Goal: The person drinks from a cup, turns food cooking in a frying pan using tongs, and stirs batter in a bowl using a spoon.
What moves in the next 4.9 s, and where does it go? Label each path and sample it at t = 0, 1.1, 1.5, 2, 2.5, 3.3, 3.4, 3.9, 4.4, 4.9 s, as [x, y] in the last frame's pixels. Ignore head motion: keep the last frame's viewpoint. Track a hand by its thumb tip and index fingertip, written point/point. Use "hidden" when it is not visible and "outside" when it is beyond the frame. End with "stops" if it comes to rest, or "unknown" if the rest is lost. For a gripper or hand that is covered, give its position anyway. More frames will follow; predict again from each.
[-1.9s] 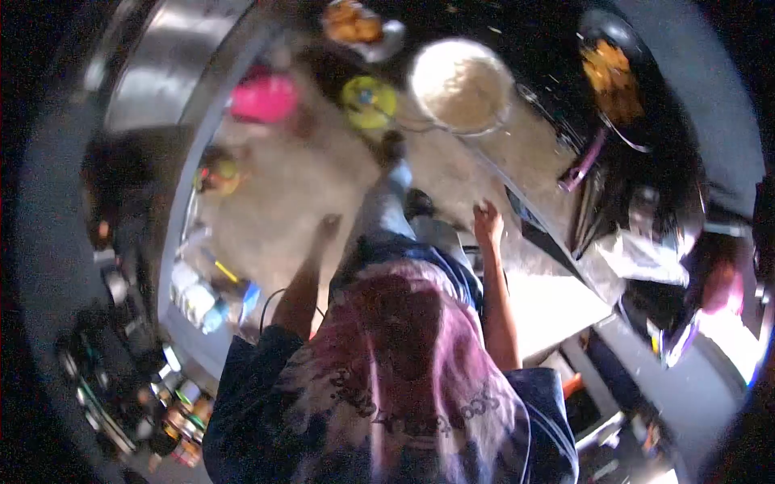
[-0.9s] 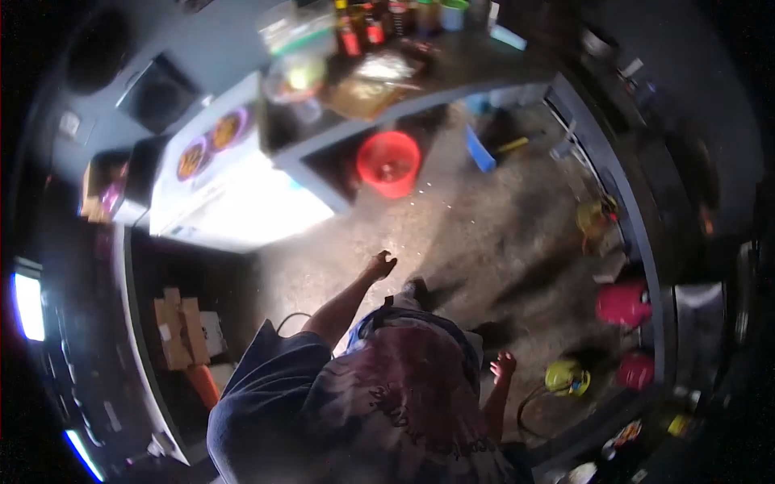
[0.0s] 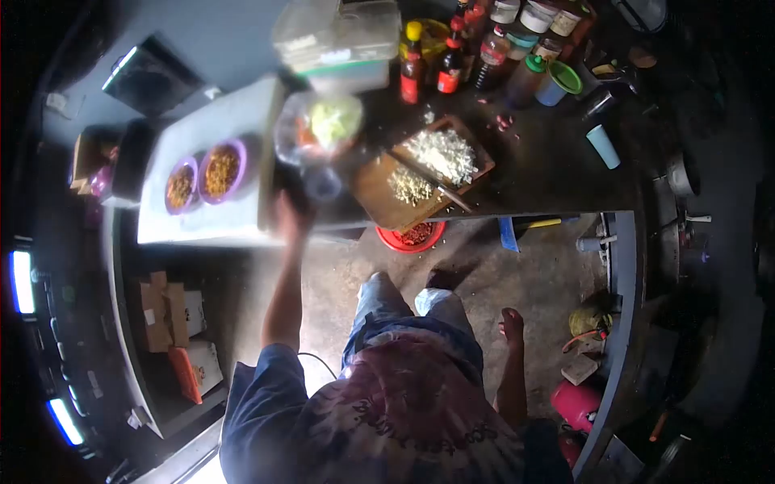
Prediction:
clear plastic cup: [321, 183] [347, 204] [395, 243] hidden hidden hidden hidden [311, 377] [350, 230] [336, 223]
left hand: [315, 206]/[283, 189] [339, 218]/[339, 175] [355, 255]/[385, 180] [380, 193]/[392, 177] [362, 197]/[366, 191] [360, 198]/[366, 194] [357, 198]/[365, 195] [340, 196]/[343, 189] [303, 243]/[324, 178] [323, 224]/[335, 189]
right hand: [502, 309]/[502, 308] [402, 263]/[416, 252] [372, 255]/[413, 223] unknown

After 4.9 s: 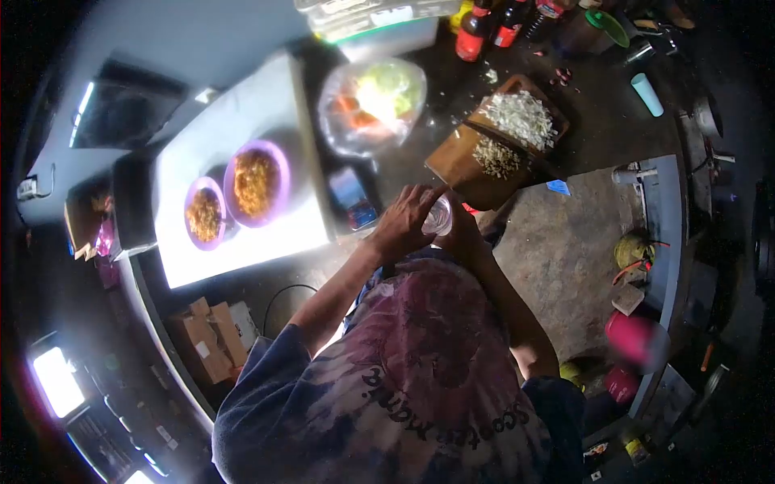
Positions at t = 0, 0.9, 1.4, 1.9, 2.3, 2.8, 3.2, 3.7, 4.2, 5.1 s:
clear plastic cup: [435, 218] [421, 180] [415, 173] [415, 173] hidden hidden hidden hidden hidden hidden
left hand: [436, 229]/[447, 187] [420, 198]/[427, 162] [465, 244]/[474, 210] [488, 321]/[503, 309] [510, 327]/[521, 312] [577, 425]/[582, 421] [553, 399]/[549, 389] [539, 423]/[542, 417] [519, 469]/[522, 465] [512, 479]/[512, 478]
right hand: [427, 233]/[442, 191] [482, 305]/[486, 306] [493, 310]/[495, 309] [460, 408]/[455, 407] [431, 403]/[423, 404] [468, 413]/[465, 410] [487, 438]/[482, 436] outside outside outside

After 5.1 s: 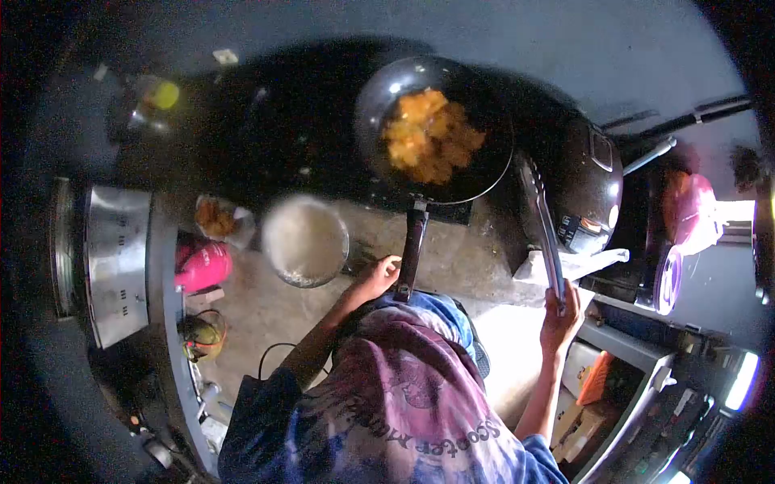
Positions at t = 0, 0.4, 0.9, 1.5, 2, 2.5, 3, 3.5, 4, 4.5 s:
metal tongs: [544, 230] [528, 189] [530, 169] [509, 155] [500, 146] [490, 139] [489, 137] [484, 178] [493, 121] [485, 162]
left hand: [400, 273]/[400, 262] [401, 287]/[397, 276] [416, 287]/[407, 271] stops
right hand: [551, 291]/[563, 279] [562, 230]/[569, 213] [565, 200]/[570, 182] [531, 178]/[532, 150] [521, 167]/[524, 141] [506, 164]/[514, 136] [512, 162]/[519, 135] [516, 190]/[516, 161] [514, 147]/[522, 123] [516, 174]/[520, 153]

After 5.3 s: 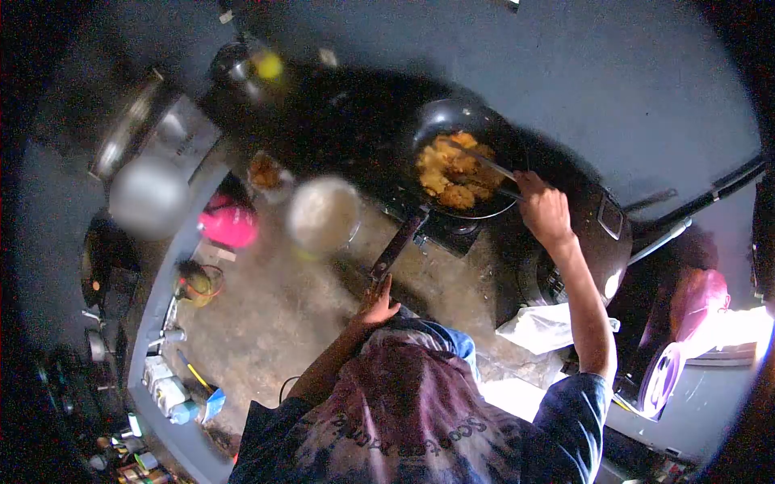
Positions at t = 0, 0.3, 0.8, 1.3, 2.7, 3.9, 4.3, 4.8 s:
metal tongs: [487, 172] [466, 168] [473, 164] [485, 163] [478, 177] [484, 172] [474, 178] [463, 176]
right hand: [530, 204]/[524, 179] [508, 201]/[511, 200] [506, 186]/[501, 192] [505, 186]/[517, 188] [498, 200]/[504, 192] [507, 192]/[512, 177] [495, 201]/[500, 192] [495, 199]/[496, 189]

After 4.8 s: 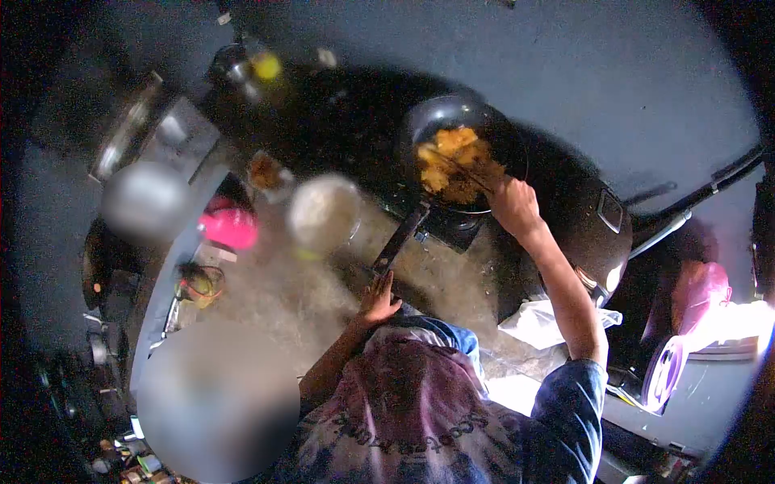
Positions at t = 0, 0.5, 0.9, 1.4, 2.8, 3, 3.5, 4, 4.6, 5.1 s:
metal tongs: [463, 171] [471, 175] [468, 166] [483, 172] [486, 179] [507, 173] [508, 181] [517, 172] [520, 161] [515, 161]
left hand: [401, 302]/[389, 270] [401, 301]/[389, 269] [402, 301]/[389, 270] [400, 304]/[388, 271] [400, 305]/[389, 272] [401, 302]/[389, 271] [400, 298]/[389, 268] [371, 251]/[379, 246] [369, 245]/[389, 244] [371, 244]/[390, 246]
right hand: [495, 193]/[496, 183] [500, 192]/[498, 187] [498, 188]/[501, 187] [504, 181]/[507, 173] [521, 203]/[527, 199] [532, 198]/[539, 193] [536, 210]/[542, 199] [534, 194]/[540, 186] [536, 187]/[542, 175] [533, 189]/[539, 173]

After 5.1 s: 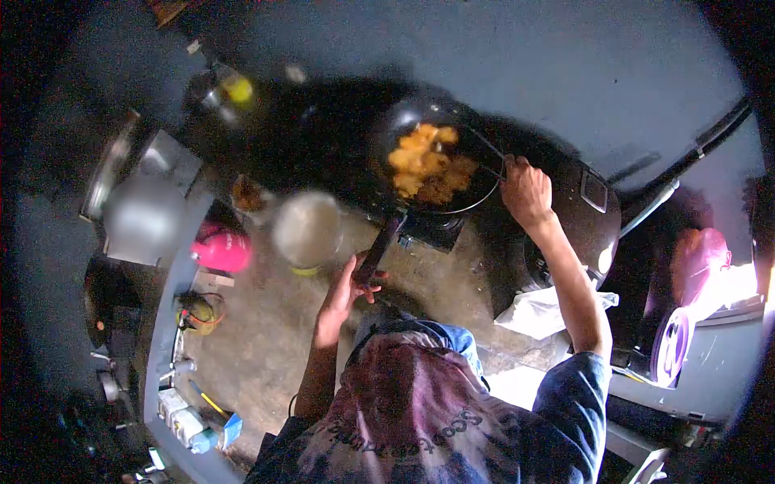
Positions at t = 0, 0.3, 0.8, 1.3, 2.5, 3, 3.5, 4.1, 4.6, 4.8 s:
right hand: [508, 181]/[512, 163] [517, 184]/[516, 171] [511, 178]/[506, 164] [510, 172]/[516, 151] [521, 182]/[517, 166] [502, 178]/[502, 174] [513, 176]/[505, 172] [525, 173]/[520, 174] [511, 178]/[512, 179] [504, 171]/[508, 181]

